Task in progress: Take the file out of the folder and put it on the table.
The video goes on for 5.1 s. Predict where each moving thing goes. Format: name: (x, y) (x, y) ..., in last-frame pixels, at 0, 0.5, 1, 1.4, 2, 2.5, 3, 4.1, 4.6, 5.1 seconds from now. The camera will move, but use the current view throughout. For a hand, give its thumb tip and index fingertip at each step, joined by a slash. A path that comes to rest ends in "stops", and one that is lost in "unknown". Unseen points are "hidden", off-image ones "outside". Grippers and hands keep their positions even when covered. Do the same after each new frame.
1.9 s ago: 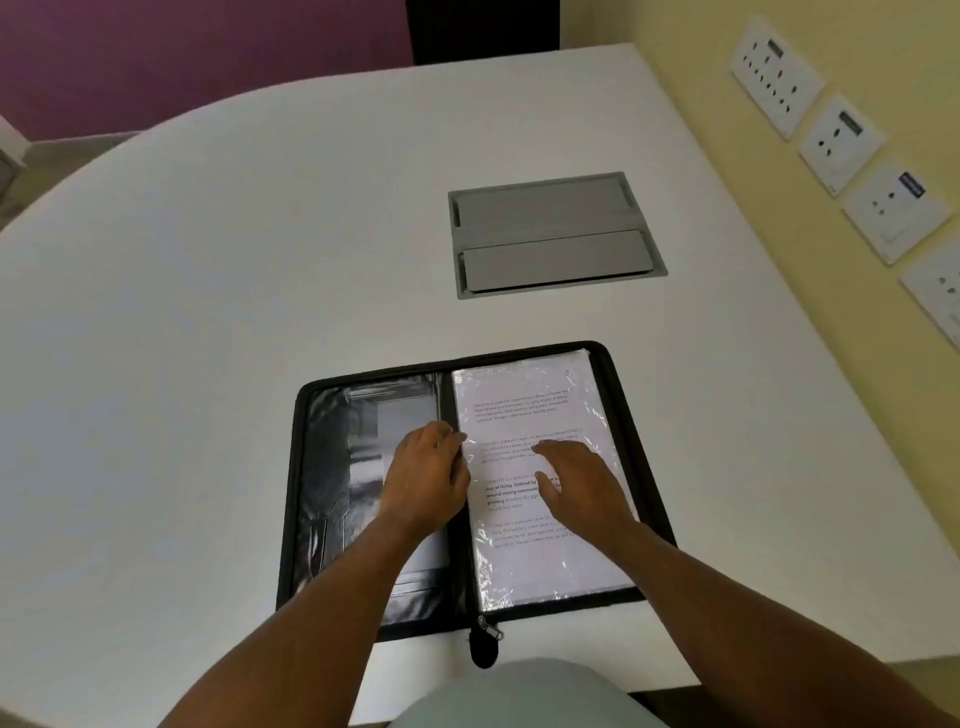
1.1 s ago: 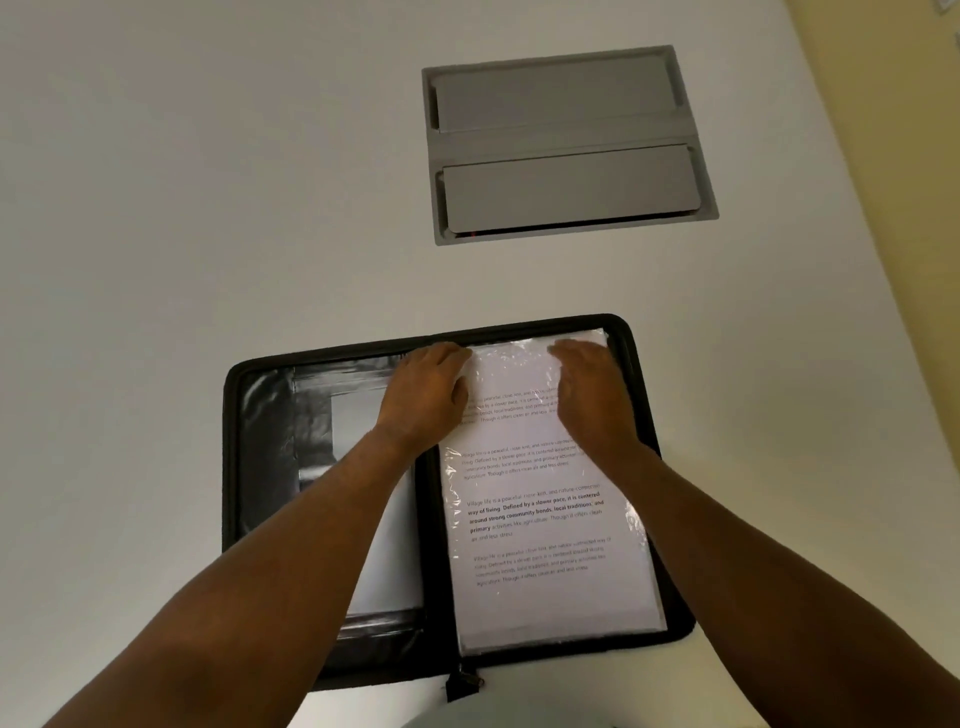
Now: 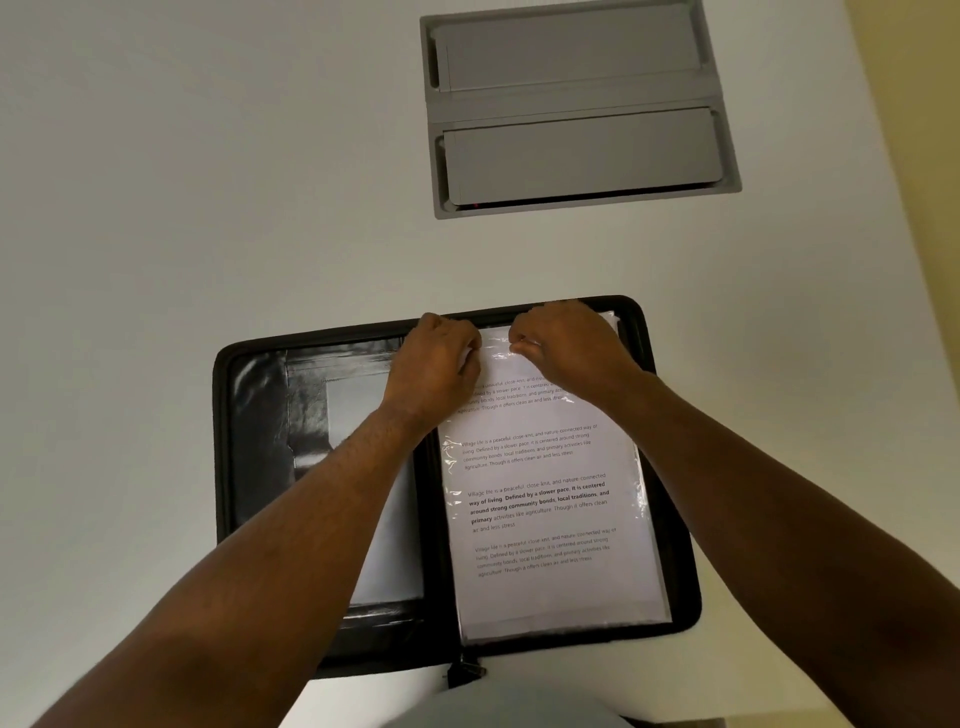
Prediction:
printed paper sheet: (552, 477) (552, 479) (551, 479) (551, 470) (526, 306) (630, 99) (889, 305) (790, 448) stops
clear plastic sleeve: (552, 480) (552, 485) (551, 486) (554, 482) (553, 491) (549, 480) (541, 480) (549, 484) (407, 464) (369, 494)
left hand: (469, 353)/(471, 350) (470, 362)/(476, 357) (470, 367)/(477, 371) (469, 361)/(480, 351) (482, 374)/(462, 329) (489, 381)/(478, 327) (523, 383)/(527, 350) (560, 338)/(579, 334) (338, 383)/(345, 370) (292, 385)/(270, 368)
right hand: (512, 340)/(514, 339) (529, 349)/(518, 358) (528, 373)/(530, 350) (522, 332)/(528, 317) (566, 165)/(567, 151) outside outside (756, 323)/(759, 321) (448, 539)/(445, 491) (307, 607)/(328, 531)

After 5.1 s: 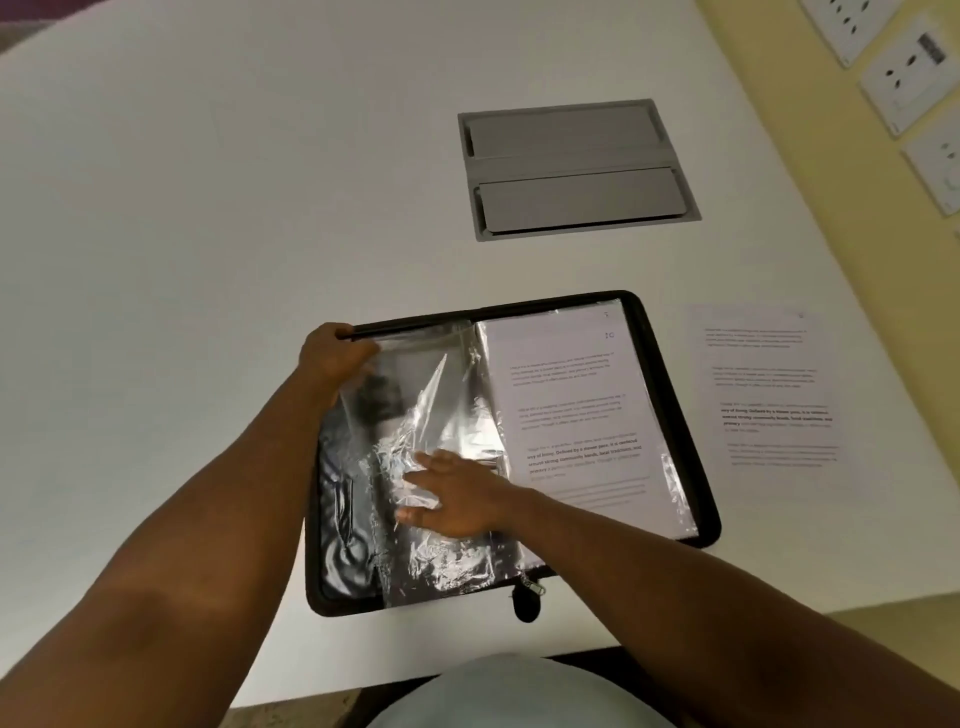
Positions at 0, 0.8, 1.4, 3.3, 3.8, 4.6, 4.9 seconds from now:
printed paper sheet: (582, 423) (582, 423) (582, 423) hidden hidden (757, 394) (767, 372)
clear plastic sleeve: (427, 458) (397, 422) stops
clear plastic sleeve: (582, 426) (582, 426) (583, 427) hidden hidden (589, 430) (602, 417)
left hand: (384, 342)/(360, 338) (517, 344)/(513, 324) (531, 332)/(535, 323) unknown
right hand: (401, 512)/(406, 469) (588, 345)/(581, 332) (621, 281)/(612, 272) unknown

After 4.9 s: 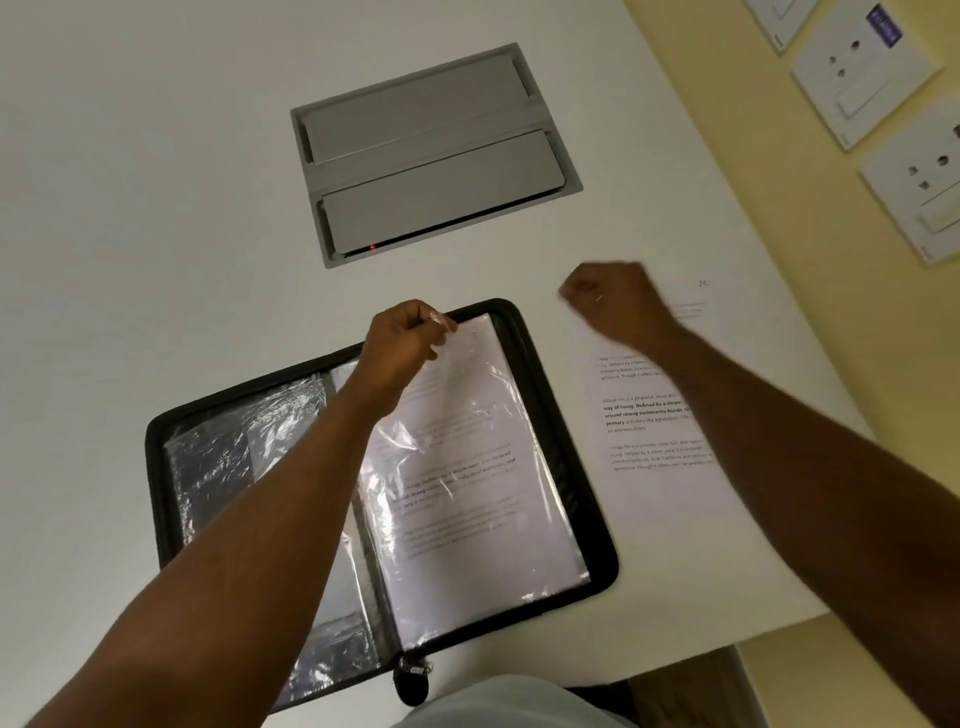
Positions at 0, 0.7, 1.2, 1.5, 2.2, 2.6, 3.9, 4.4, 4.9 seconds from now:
printed paper sheet: (458, 477) (458, 477) (458, 477) (458, 477) (458, 477) (458, 477) (419, 402) hidden hidden
clear plastic sleeve: (458, 477) (274, 551) (280, 557) (267, 513) stops
left hand: (439, 333)/(448, 332) (153, 392)/(138, 397) (147, 441)/(142, 429) (257, 433)/(264, 421) (375, 392)/(358, 351) (384, 374)/(378, 346) (370, 373)/(376, 355) unknown
right hand: (566, 293)/(564, 296) (261, 564)/(270, 524) (196, 562)/(218, 527) (306, 450)/(301, 447) (428, 354)/(427, 329) (425, 355)/(425, 344) (399, 293)/(404, 281) unknown

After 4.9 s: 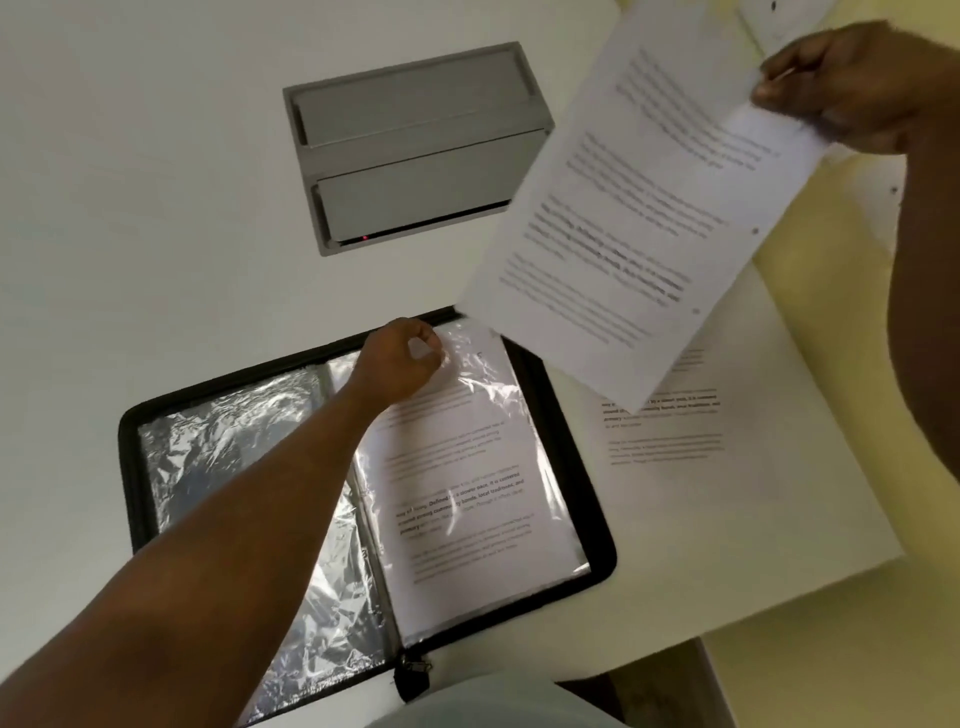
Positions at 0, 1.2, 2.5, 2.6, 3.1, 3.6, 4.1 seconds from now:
clear plastic sleeve: hidden (468, 467) (255, 509) stops

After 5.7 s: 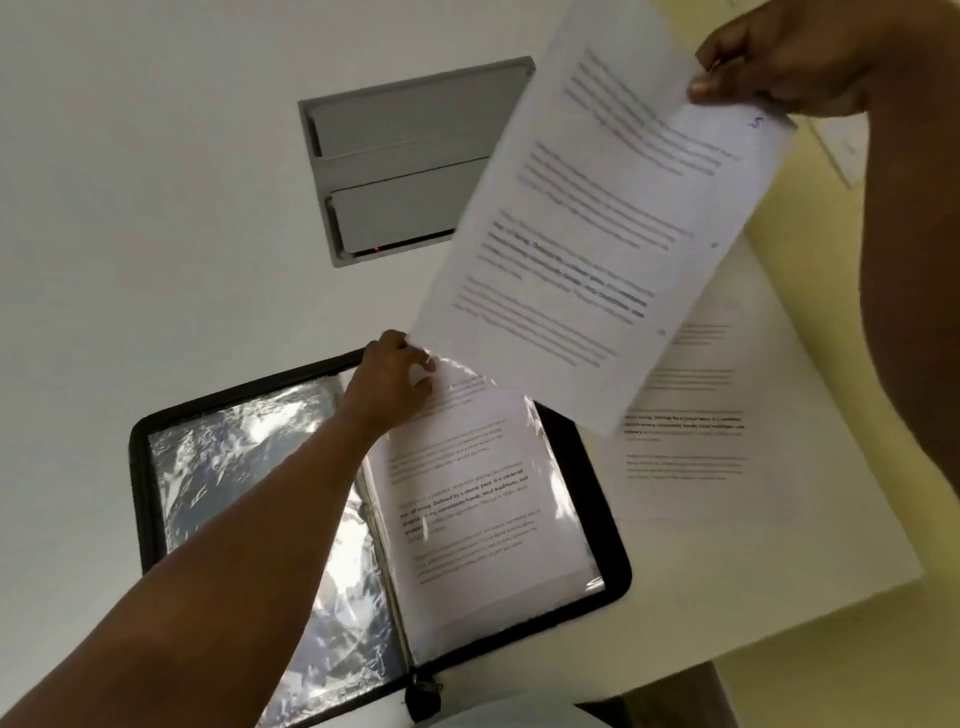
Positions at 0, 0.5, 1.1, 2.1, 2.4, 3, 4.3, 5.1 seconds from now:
printed paper sheet: (600, 218) (681, 409) (666, 399) stops
printed paper sheet: (468, 503) (468, 503) (468, 503) (468, 503) (468, 503) (468, 503) (466, 481) (471, 477)
clear plastic sleeve: (468, 503) (469, 490) (476, 490) (256, 588) (262, 581) (266, 527) stops
left hand: (425, 388)/(429, 371) (462, 374)/(465, 363) (487, 350)/(490, 348) (179, 452)/(203, 444) (178, 526)/(176, 518) (293, 450)/(292, 428) (386, 401)/(386, 394) (383, 407)/(389, 396)
right hand: (678, 78)/(683, 107) (709, 303)/(711, 303) (592, 312)/(596, 321) (194, 553)/(202, 563) (188, 599)/(202, 565) (304, 563)/(299, 506) (404, 352)/(422, 359) (435, 373)/(426, 348)

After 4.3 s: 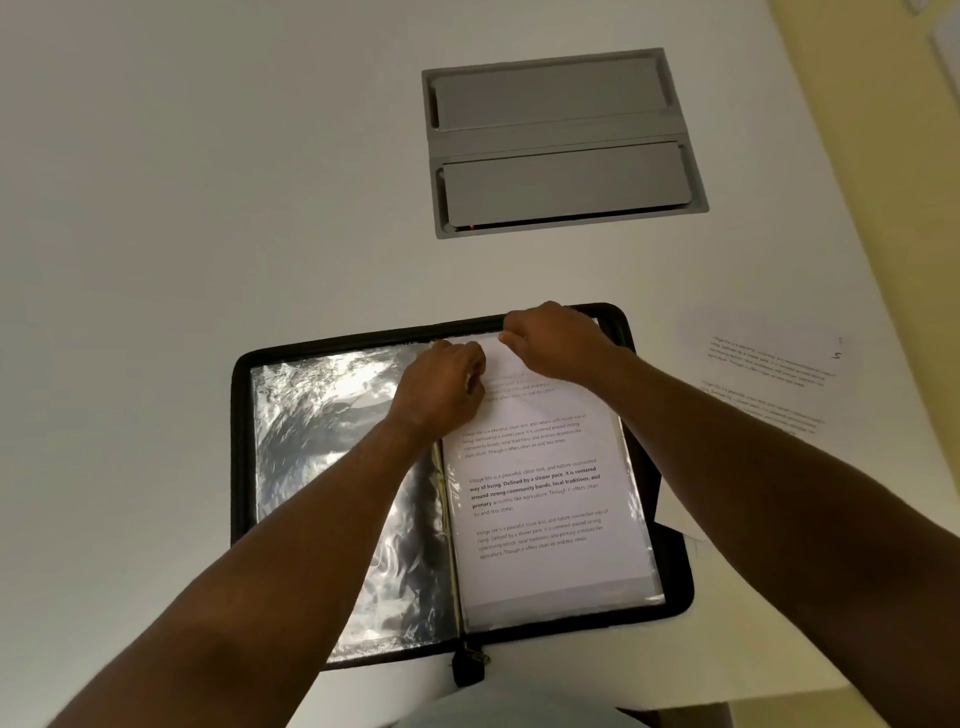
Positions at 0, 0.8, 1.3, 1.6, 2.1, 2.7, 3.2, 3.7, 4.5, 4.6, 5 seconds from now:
printed paper sheet: (546, 468) (545, 466) (526, 406) (578, 386) (681, 346) (845, 283) (768, 443) stops
clear plastic sleeve: (546, 480) (543, 477) (542, 476) (545, 478) (551, 480) (558, 484) (582, 489) (474, 478) (348, 514) (352, 511) (345, 477)
left hand: (477, 376)/(478, 369) (473, 382)/(479, 372) (489, 369)/(488, 333) unknown
right hand: (504, 332)/(516, 341) (524, 357)/(518, 331) (508, 296)/(517, 287) unknown

